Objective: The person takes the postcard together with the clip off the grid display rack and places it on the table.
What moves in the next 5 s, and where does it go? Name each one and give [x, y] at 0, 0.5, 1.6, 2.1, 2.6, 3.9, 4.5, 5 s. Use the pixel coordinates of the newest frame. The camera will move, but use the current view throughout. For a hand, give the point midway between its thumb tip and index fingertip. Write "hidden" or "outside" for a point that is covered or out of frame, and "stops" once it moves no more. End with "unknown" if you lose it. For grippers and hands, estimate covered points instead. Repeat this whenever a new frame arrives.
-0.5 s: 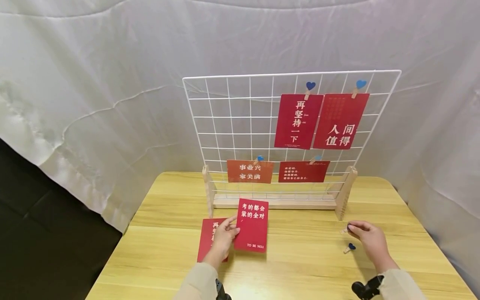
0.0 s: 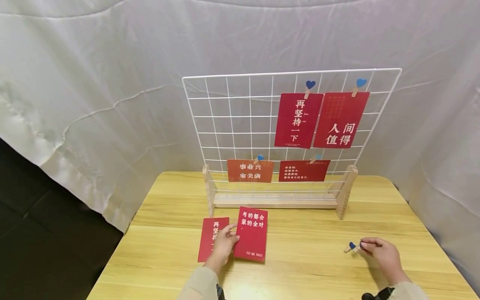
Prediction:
left hand: [239, 229] [239, 233] [239, 236] [238, 231] [242, 216] [258, 164] [264, 140] [269, 131]
right hand: [361, 243] [362, 253] [364, 247] [359, 233] [347, 218] [330, 154] [322, 127] [321, 103]

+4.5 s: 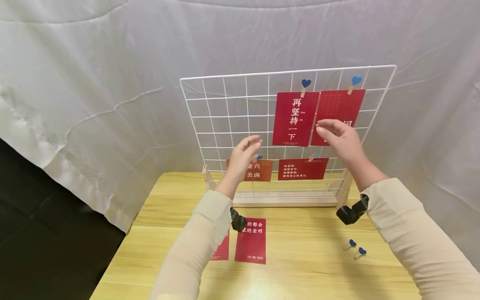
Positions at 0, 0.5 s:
left hand: [262, 140] [266, 130]
right hand: [318, 126] [317, 102]

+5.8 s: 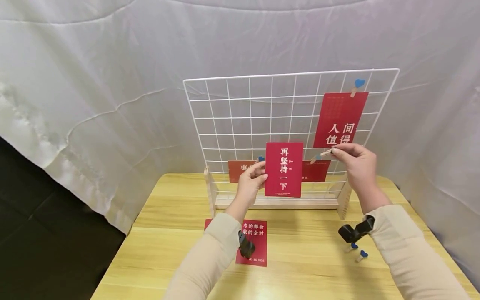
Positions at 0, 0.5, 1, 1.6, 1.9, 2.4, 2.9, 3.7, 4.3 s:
red postcard reading 再坚持一下: [283, 169] [284, 183] [286, 196] [287, 213] [288, 221] [287, 226] [288, 234] [286, 244] [289, 246]
wooden clip with dark blue heart: [328, 152] [332, 172] [337, 186] [342, 209] [344, 220] [356, 236] [365, 254] [375, 268] [374, 267]
left hand: [268, 168] [269, 181] [271, 193] [273, 209] [274, 215] [273, 221] [274, 228] [274, 237] [276, 241]
right hand: [334, 148] [338, 167] [346, 184] [351, 205] [352, 216] [359, 232] [368, 246] [375, 263] [374, 261]

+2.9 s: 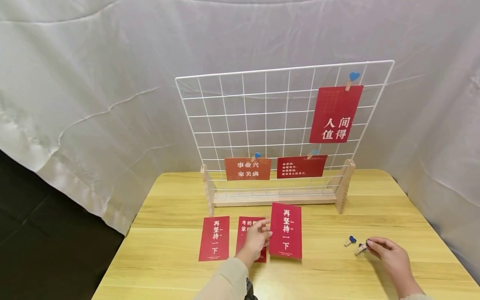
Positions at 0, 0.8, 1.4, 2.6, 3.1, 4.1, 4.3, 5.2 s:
red postcard reading 再坚持一下: [286, 231] [284, 240] [287, 243] stops
wooden clip with dark blue heart: [362, 248] [372, 262] [372, 261] [375, 262] stops
left hand: [273, 225] [273, 234] [274, 237] [274, 236] [274, 220] [284, 183] [286, 172] [305, 137]
right hand: [366, 239] [373, 256] [372, 254] [376, 241] [366, 223] [356, 172] [355, 160] [359, 113]

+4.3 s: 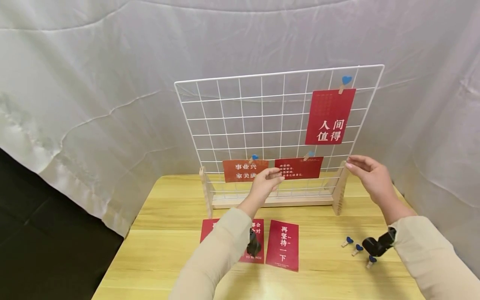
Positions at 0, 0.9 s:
left hand: [283, 173] [300, 138]
right hand: [349, 161] [352, 115]

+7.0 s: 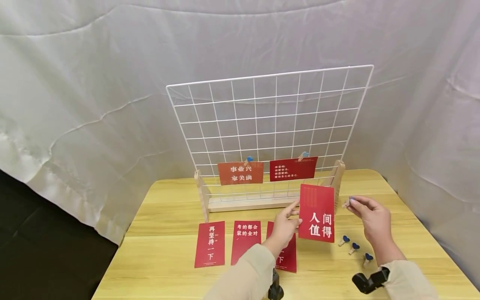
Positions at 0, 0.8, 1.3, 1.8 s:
red postcard reading 人间值得: [317, 213] [316, 235] [315, 244] [318, 249]
wooden clip with light blue heart: [347, 203] [350, 244] [348, 268] [351, 270]
left hand: [302, 209] [302, 230] [302, 238] [304, 243]
right hand: [356, 201] [351, 239] [348, 261] [351, 264]

